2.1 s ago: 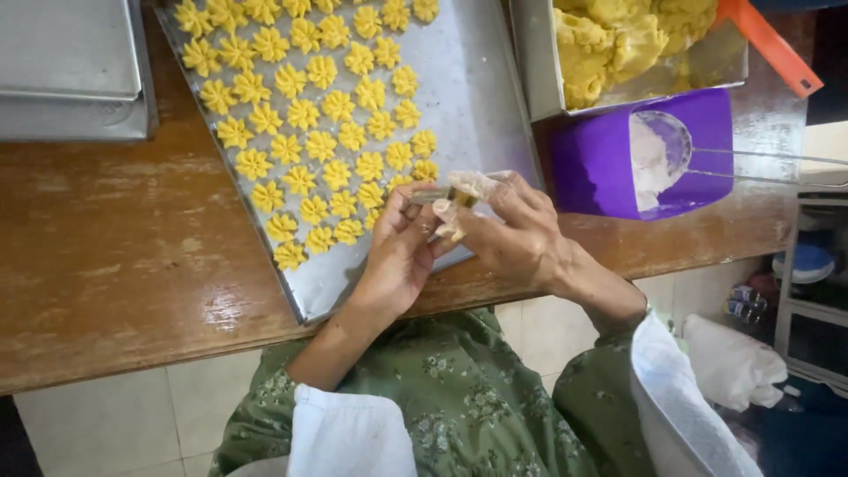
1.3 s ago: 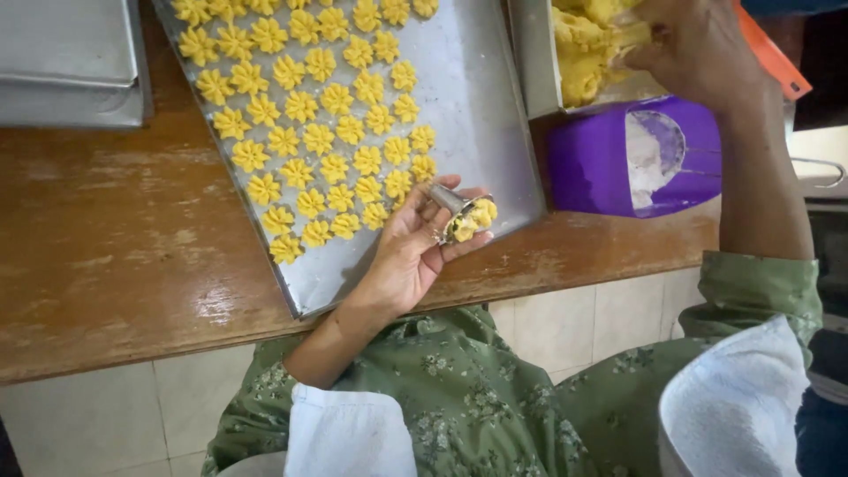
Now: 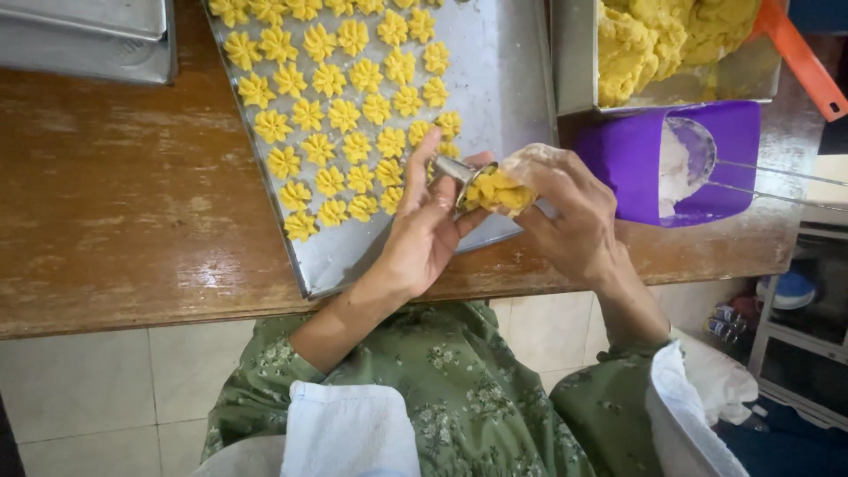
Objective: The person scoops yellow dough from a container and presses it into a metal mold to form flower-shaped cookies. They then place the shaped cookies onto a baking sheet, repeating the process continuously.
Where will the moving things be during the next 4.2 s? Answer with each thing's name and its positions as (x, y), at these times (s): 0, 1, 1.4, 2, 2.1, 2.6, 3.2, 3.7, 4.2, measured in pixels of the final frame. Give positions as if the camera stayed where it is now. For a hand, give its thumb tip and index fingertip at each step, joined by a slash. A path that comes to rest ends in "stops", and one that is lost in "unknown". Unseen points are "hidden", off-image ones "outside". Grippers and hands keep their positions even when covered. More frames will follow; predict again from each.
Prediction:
metal cone-shaped cookie mold: (458, 174) (448, 169) (452, 168) (420, 210) (423, 209) (333, 270) (315, 269) stops
yellow dough portion: (502, 191) (480, 186) (473, 199) (437, 250) (441, 244) (362, 300) (350, 287) stops
left hand: (451, 182)/(441, 135) (468, 201)/(437, 129) (444, 171)/(461, 140) (405, 225)/(424, 177) (389, 275)/(396, 200) (333, 368)/(338, 292) (316, 363)/(319, 292) stops
right hand: (505, 193)/(514, 171) (540, 167)/(534, 135) (490, 209)/(482, 194) (455, 236)/(435, 207) (450, 246)/(438, 213) (366, 288)/(338, 277) (364, 256)/(325, 267) (361, 257)/(327, 273) (338, 262)/(332, 279)

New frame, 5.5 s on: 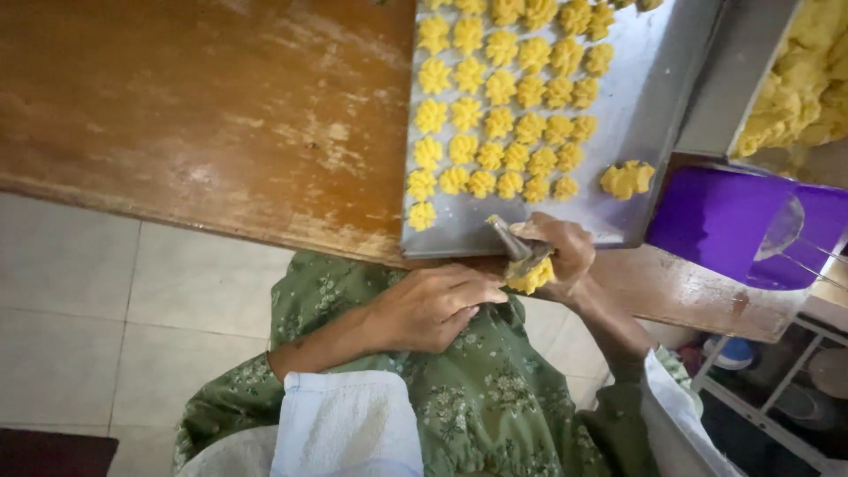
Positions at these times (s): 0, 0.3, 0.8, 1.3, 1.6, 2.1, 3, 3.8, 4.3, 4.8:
metal cone-shaped cookie mold: (515, 246) (517, 242) (541, 173) (574, 136) (574, 128) (551, 101) (582, 104) (497, 128) stops
yellow dough portion: (533, 276) (535, 270) (558, 202) (588, 179) (589, 171) (572, 142) (590, 140) (527, 153) stops
left hand: (476, 303)/(499, 297) (509, 290)/(512, 287) (543, 223)/(542, 221) (580, 150)/(589, 108) (596, 129)/(595, 110) (549, 97)/(555, 91) (576, 149)/(555, 70) (481, 229)/(508, 137) (476, 227)/(500, 136) (477, 230)/(500, 139)
right hand: (502, 259)/(520, 230) (510, 267)/(523, 233) (531, 188)/(551, 157) (585, 118)/(604, 122) (585, 119)/(602, 124) (570, 160)/(603, 95) (576, 154)/(604, 103) (525, 136)/(505, 114) (527, 134)/(502, 119) (522, 138)/(508, 124)

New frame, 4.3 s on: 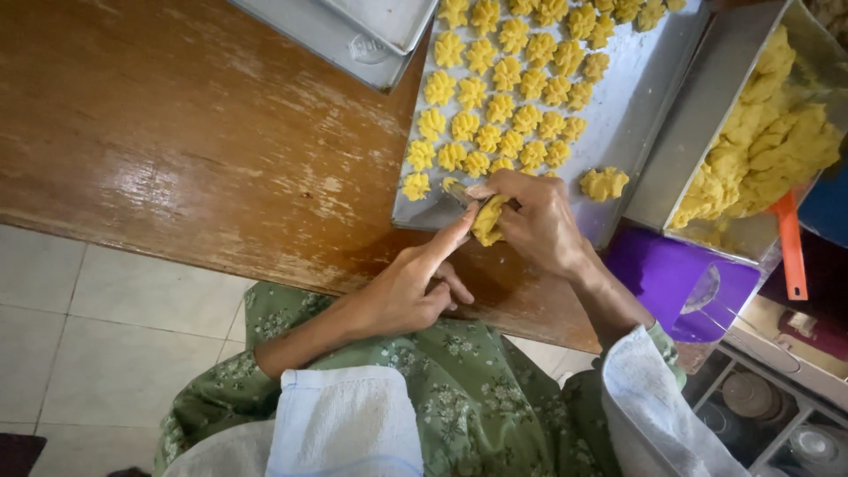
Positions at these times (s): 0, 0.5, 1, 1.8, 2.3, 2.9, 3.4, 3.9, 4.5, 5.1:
metal cone-shaped cookie mold: (465, 197) (465, 197) (463, 197) (473, 203) (477, 214) (535, 223) (562, 190) (558, 179) (549, 176) (560, 203)
yellow dough portion: (489, 220) (487, 220) (480, 220) (490, 225) (498, 231) (554, 247) (582, 212) (557, 198) (540, 202) (551, 234)
left hand: (442, 284)/(470, 208) (443, 286)/(470, 211) (442, 286)/(467, 209) (451, 296)/(465, 207) (440, 288)/(442, 201) (534, 238)/(541, 203) (568, 190)/(573, 180) (555, 166)/(571, 169) (546, 165)/(573, 164) (546, 257)/(553, 190)
right hand: (494, 205)/(473, 192) (490, 206)/(478, 195) (484, 209)/(474, 198) (460, 207)/(474, 196) (466, 213)/(476, 195) (546, 212)/(567, 213) (608, 222)/(617, 207) (565, 212)/(577, 207) (548, 213)/(552, 206) (556, 236)/(569, 210)

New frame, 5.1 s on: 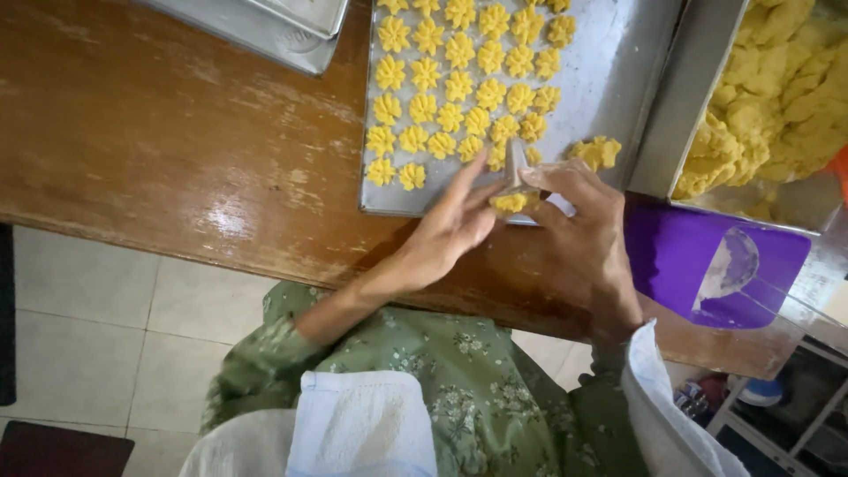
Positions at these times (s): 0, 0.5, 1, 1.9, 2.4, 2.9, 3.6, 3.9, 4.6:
metal cone-shaped cookie mold: (515, 167) (460, 178) (453, 176) (461, 181) (461, 185) (511, 199) (542, 177) (534, 156) (521, 148)
yellow dough portion: (510, 201) (472, 208) (468, 199) (478, 204) (478, 211) (525, 226) (558, 206) (552, 186) (532, 167)
left hand: (494, 221)/(501, 152) (429, 257)/(460, 200) (422, 257)/(449, 191) (429, 265)/(459, 198) (427, 271)/(458, 204) (474, 239)/(489, 193) (549, 166)/(555, 149) (535, 149)/(543, 140) (514, 122)/(544, 117)
right hand: (517, 202)/(525, 173) (471, 200)/(463, 177) (477, 182)/(461, 174) (478, 186)/(479, 183) (460, 191)/(476, 190) (536, 173)/(526, 174) (578, 169)/(575, 171) (536, 205)/(567, 167) (510, 187)/(552, 148)

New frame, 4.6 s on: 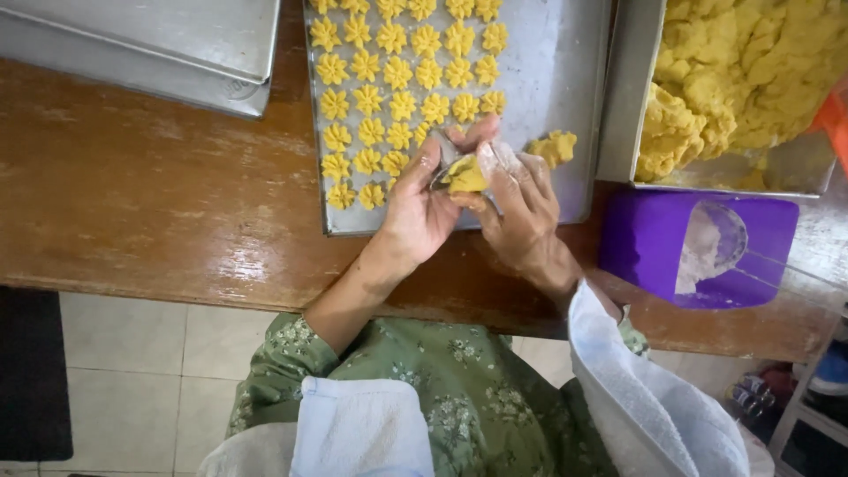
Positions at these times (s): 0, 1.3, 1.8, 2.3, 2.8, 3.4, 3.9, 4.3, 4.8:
metal cone-shaped cookie mold: (450, 159) (454, 150) (448, 155) (448, 160) (441, 157) (433, 152) (445, 152) (446, 152) (440, 143)
yellow dough portion: (465, 175) (478, 159) (465, 171) (464, 182) (456, 178) (449, 171) (455, 171) (463, 173) (453, 159)
left hand: (438, 135)/(466, 127) (439, 134)/(474, 116) (437, 133)/(468, 125) (439, 136)/(467, 135) (423, 132)/(455, 130) (408, 128)/(439, 128) (424, 132)/(454, 130) stops
right hand: (450, 196)/(482, 154) (470, 177)/(452, 169) (466, 186)/(473, 163) (455, 192)/(469, 161) (450, 191)/(466, 151) (447, 192)/(464, 156) (454, 196)/(467, 163) (478, 178)/(479, 166) (457, 197)/(450, 191)

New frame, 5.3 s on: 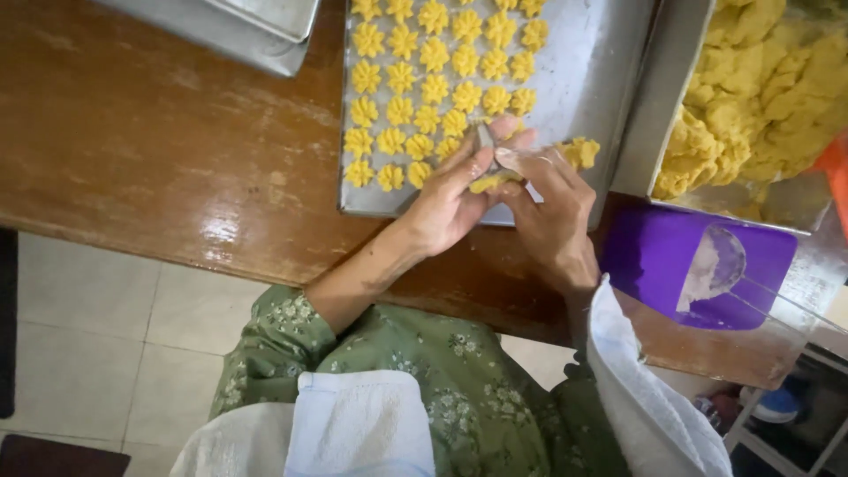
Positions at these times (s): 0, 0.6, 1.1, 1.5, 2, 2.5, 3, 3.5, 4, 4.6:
metal cone-shaped cookie mold: (489, 150) (387, 201) (350, 202) (352, 202) (352, 205) (348, 202) (361, 216) (441, 200) (478, 169) (475, 155)
yellow dough portion: (492, 182) (406, 227) (370, 220) (376, 221) (373, 222) (366, 217) (391, 236) (463, 224) (511, 192) (485, 188)
left hand: (489, 149)/(508, 118) (371, 295)/(387, 226) (332, 292)/(346, 221) (336, 295)/(352, 226) (339, 298)/(356, 229) (333, 295)/(349, 222) (334, 306)/(358, 237) (442, 218)/(460, 186) (489, 170)/(499, 153) (473, 153)/(492, 138)
right hand: (488, 180)/(504, 161) (401, 227)/(392, 202) (375, 208)/(354, 198) (374, 204)/(358, 205) (371, 205)/(354, 210) (358, 201)/(350, 205) (369, 229)/(379, 219) (451, 186)/(469, 191) (523, 177)/(520, 147) (483, 201)/(492, 189)

